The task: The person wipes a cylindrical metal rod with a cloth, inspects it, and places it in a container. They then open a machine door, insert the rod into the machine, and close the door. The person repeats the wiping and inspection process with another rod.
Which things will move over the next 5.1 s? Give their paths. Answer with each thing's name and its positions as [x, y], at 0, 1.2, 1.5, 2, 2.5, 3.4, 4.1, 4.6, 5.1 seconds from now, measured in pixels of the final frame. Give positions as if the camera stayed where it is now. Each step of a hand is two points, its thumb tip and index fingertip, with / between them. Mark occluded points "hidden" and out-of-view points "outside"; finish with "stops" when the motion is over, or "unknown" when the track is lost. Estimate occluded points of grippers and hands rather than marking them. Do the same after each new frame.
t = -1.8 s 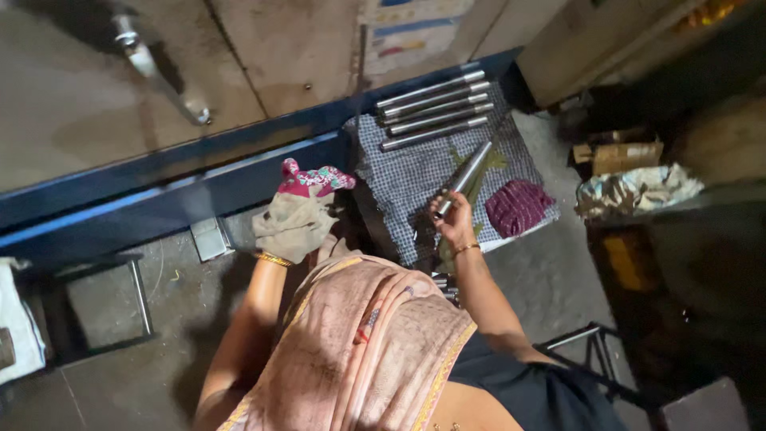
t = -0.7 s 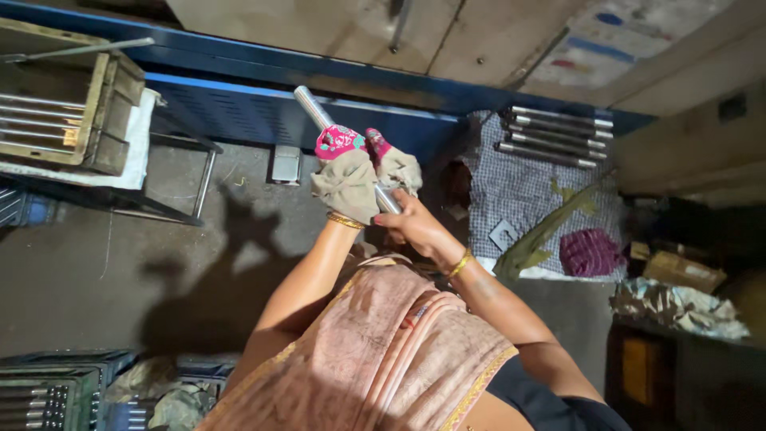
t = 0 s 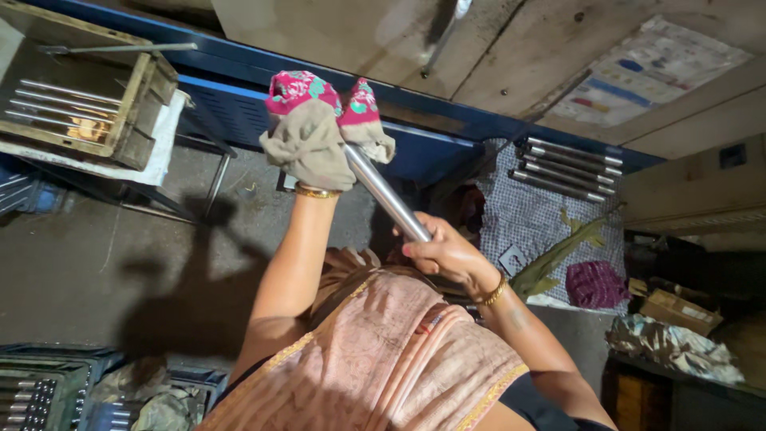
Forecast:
shiny hollow steel rod: [365, 171] [344, 179] [363, 164] [367, 185] [366, 151] [384, 157] [365, 181] [329, 169] [324, 171]
pink floral and beige rag: [321, 129] [246, 119] [311, 152] [350, 177] [401, 209] [388, 211] [388, 250] [418, 251] [407, 240]
left hand: [297, 100]/[312, 93] [217, 78]/[238, 71] [280, 127]/[296, 127] [356, 139]/[367, 146] [407, 194]/[412, 200] [313, 125]/[320, 139] [333, 132]/[336, 150] [277, 111]/[285, 133] [256, 116]/[265, 139]
right hand: [405, 249]/[399, 232] [413, 253]/[413, 222] [414, 236]/[419, 211] [433, 266]/[407, 258] [412, 248]/[414, 220] [405, 235]/[406, 192] [396, 250]/[383, 225] [399, 255]/[401, 241] [421, 203]/[412, 203]

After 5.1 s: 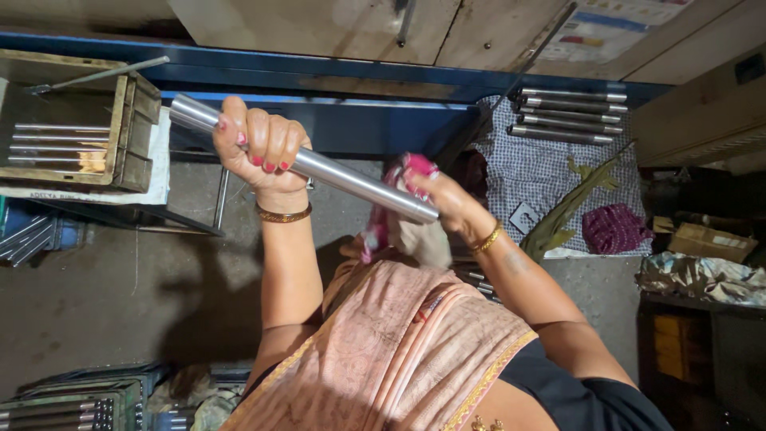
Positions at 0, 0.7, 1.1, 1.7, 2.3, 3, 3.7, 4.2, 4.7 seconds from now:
shiny hollow steel rod: [304, 160] [348, 165] [312, 168] [328, 139] [329, 135] [497, 154] [538, 145] [549, 112] [536, 104]
pink floral and beige rag: [407, 215] [382, 176] [401, 204] [399, 227] [453, 171] [518, 122] [580, 138] [541, 153] [541, 153]
cleaning stick wrapped in green cloth: [572, 205] [572, 205] [572, 205] [572, 205] [572, 205] [572, 205] [572, 205] [581, 196] [599, 204]
left hand: [223, 117]/[238, 139] [307, 121]/[307, 137] [253, 123]/[261, 143] [339, 166]/[348, 144] [370, 155]/[357, 171] [486, 183]/[477, 178] [523, 156]/[520, 147] [549, 134]/[537, 126] [545, 125]/[533, 121]
right hand: [415, 176]/[406, 178] [374, 192]/[375, 184] [386, 226]/[388, 206] [406, 232]/[392, 219] [477, 162]/[458, 149] [556, 99]/[553, 100] [580, 140]/[574, 136] [586, 186]/[605, 185] [616, 188]/[611, 186]

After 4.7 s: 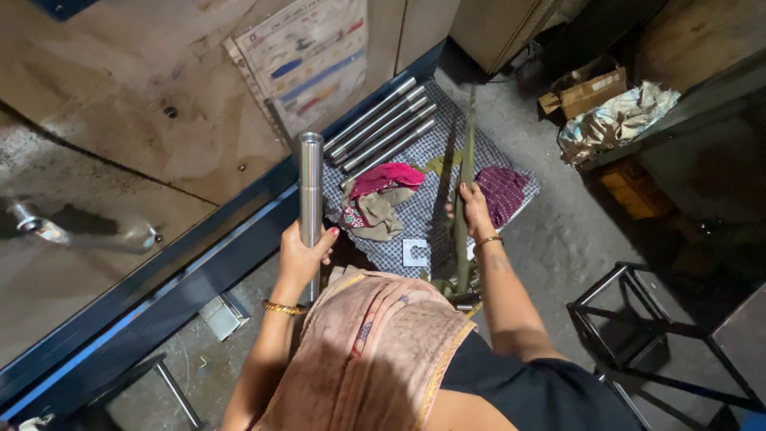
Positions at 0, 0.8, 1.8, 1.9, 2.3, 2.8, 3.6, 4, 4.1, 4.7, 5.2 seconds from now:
shiny hollow steel rod: [311, 218] [39, 302] [103, 327] [63, 353] [54, 368] [184, 321] [343, 226] [373, 242] [376, 245] [355, 250] [282, 302]
cleaning stick wrapped in green cloth: [464, 192] [428, 196] [337, 243] [333, 237] [311, 235] [24, 337] [393, 120] [411, 194] [414, 200] [441, 190] [450, 222]
left hand: [336, 230]/[323, 233] [59, 265]/[78, 266] [134, 294]/[144, 306] [87, 315]/[100, 324] [67, 332]/[77, 339] [216, 293]/[228, 299] [357, 249]/[346, 240] [380, 260]/[369, 252] [380, 261]/[371, 254] [357, 254]/[356, 246] [289, 308]/[292, 296]
right hand: [460, 184]/[457, 182] [451, 215]/[448, 210] [350, 281]/[331, 250] [390, 269]/[376, 242] [442, 189]/[423, 204] [355, 255]/[299, 233] [408, 176]/[369, 154] [413, 174]/[403, 179] [418, 176]/[411, 180] [489, 138]/[480, 140] [531, 160]/[522, 162]

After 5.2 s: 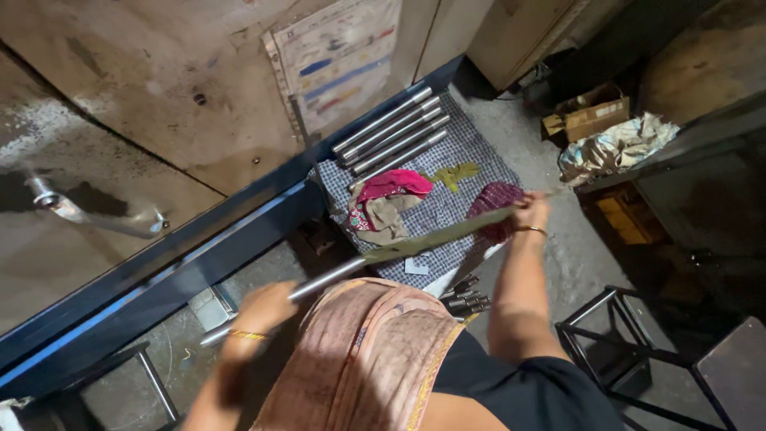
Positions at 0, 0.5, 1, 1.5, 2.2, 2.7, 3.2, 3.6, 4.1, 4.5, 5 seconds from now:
shiny hollow steel rod: [284, 299] [281, 267] [286, 257] [280, 302] outside outside outside outside outside outside outside
cleaning stick wrapped in green cloth: [452, 232] [479, 208] [454, 197] [452, 209] stops
left hand: [291, 306]/[294, 294] [296, 273]/[283, 265] [300, 266]/[284, 261] [290, 317]/[275, 305] [183, 419]/[168, 414] outside outside outside outside outside outside
right hand: [539, 179]/[531, 180] [496, 149]/[488, 156] [432, 210]/[444, 211] [305, 276]/[287, 245] outside outside outside outside outside outside outside

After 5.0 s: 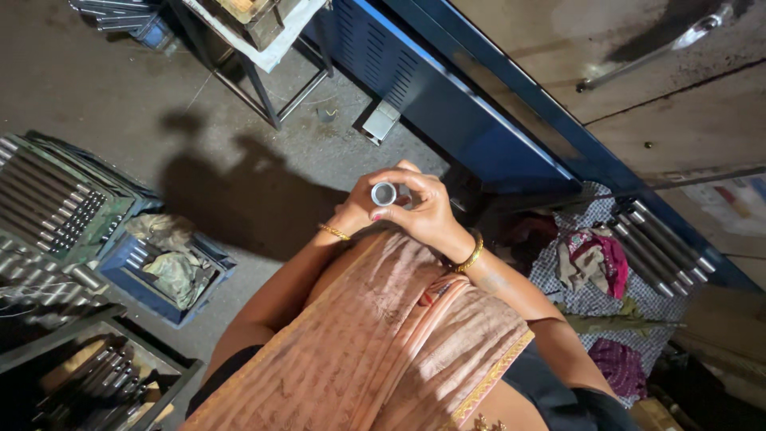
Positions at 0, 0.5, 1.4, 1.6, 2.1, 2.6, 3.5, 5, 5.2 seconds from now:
shiny hollow steel rod: [384, 193] [378, 191] [361, 203] [360, 203] [361, 194] [317, 187] [320, 187] [349, 184] [353, 191]
left hand: [405, 202]/[404, 185] [391, 212]/[391, 184] [363, 230]/[357, 221] [361, 230]/[357, 223] [371, 202]/[359, 188] [325, 201]/[324, 182] [323, 201]/[318, 187] [333, 148]/[334, 165] [351, 148]/[353, 165]
right hand: [371, 216]/[373, 184] [372, 209]/[374, 174] [368, 210]/[380, 183] [365, 211]/[379, 185] [364, 210]/[383, 183] [367, 212]/[373, 186] [363, 219]/[371, 190] [359, 217]/[363, 180] [349, 221]/[355, 183]

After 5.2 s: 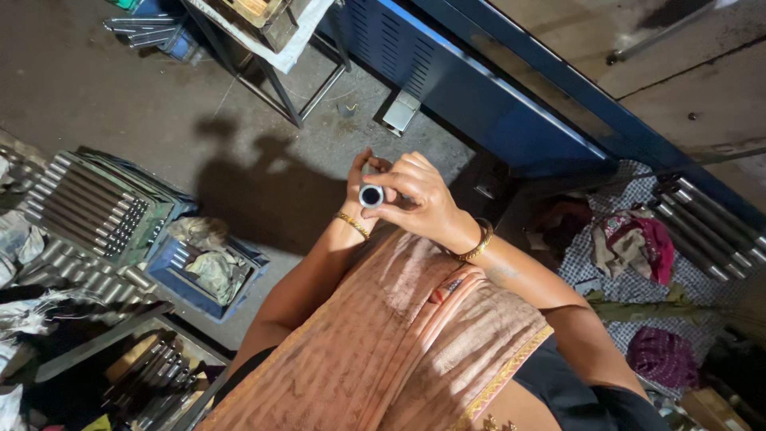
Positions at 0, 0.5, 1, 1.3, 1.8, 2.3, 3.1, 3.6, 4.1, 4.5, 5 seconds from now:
shiny hollow steel rod: [370, 187] [371, 190] [361, 170] [342, 159] [354, 162] [470, 128] [651, 365] [638, 349] [650, 342] [646, 342] [643, 320]
small flat metal snap gauge: [591, 288] [591, 288] [591, 288] [591, 288] [591, 288] [591, 288] [591, 288] [591, 288] [616, 292] [639, 296] [655, 283]
left hand: [368, 143]/[370, 161] [380, 156]/[382, 181] [343, 136]/[354, 153] [310, 125]/[323, 139] [325, 137]/[335, 152] [481, 133]/[485, 140] [599, 289]/[603, 295] [601, 289]/[597, 291] [593, 284]/[589, 285] [666, 301]/[641, 291] [694, 281]/[666, 287]
right hand: [364, 218]/[368, 180] [359, 226]/[360, 188] [387, 221]/[383, 188] [390, 210]/[390, 178] [402, 198]/[407, 166] [487, 190]/[529, 132] [626, 351]/[625, 356] [621, 335]/[618, 343] [627, 329]/[626, 335] [626, 332]/[622, 337] [628, 324]/[631, 332]

